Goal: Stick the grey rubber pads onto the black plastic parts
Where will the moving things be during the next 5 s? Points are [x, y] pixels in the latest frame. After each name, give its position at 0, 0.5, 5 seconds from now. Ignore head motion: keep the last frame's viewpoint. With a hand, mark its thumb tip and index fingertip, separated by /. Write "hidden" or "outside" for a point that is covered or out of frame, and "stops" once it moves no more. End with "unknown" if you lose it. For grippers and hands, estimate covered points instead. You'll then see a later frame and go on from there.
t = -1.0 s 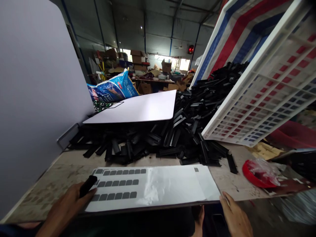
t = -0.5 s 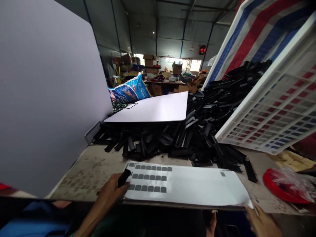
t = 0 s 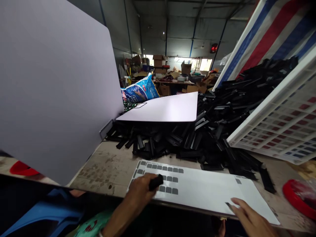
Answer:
black plastic part: [156, 182] [183, 189] [184, 218]
white backing sheet with grey pads: [200, 189] [187, 185] [196, 191]
small metal blade tool: [230, 207] [187, 171] hidden
left hand: [156, 186]/[158, 179] [184, 199]/[185, 185] [198, 232]/[192, 235]
right hand: [228, 202]/[224, 200] [190, 172]/[190, 173] unknown

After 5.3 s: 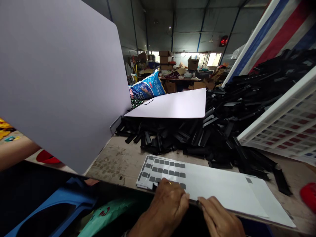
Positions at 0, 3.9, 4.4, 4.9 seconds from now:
black plastic part: [156, 187] [193, 219] [192, 219] [143, 181]
left hand: [185, 193]/[183, 206] outside/[199, 231] outside/[198, 230] [173, 189]/[173, 196]

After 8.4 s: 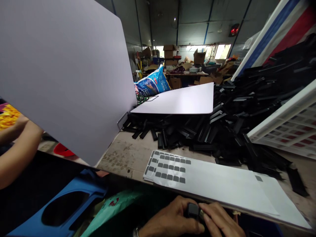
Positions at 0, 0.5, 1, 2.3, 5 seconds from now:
black plastic part: [193, 211] [193, 213] [153, 180] [166, 206] [205, 205]
grey rubber pad: hidden hidden hidden [205, 171] [206, 203]
left hand: [204, 234]/[200, 227] outside/[200, 226] [182, 188]/[181, 198] [166, 213]/[171, 205] [214, 223]/[215, 214]

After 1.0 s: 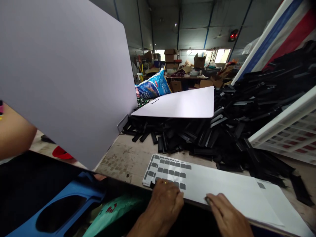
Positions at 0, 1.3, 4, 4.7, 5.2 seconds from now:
black plastic part: [153, 185] [166, 213] [207, 214] [207, 217] [158, 166]
small metal blade tool: hidden [216, 188] hidden hidden [197, 192]
grey rubber pad: hidden [206, 177] [208, 212] [207, 215] hidden
left hand: [182, 195]/[181, 205] [166, 221]/[171, 213] [217, 234]/[217, 224] [220, 230]/[217, 231] [186, 175]/[178, 175]

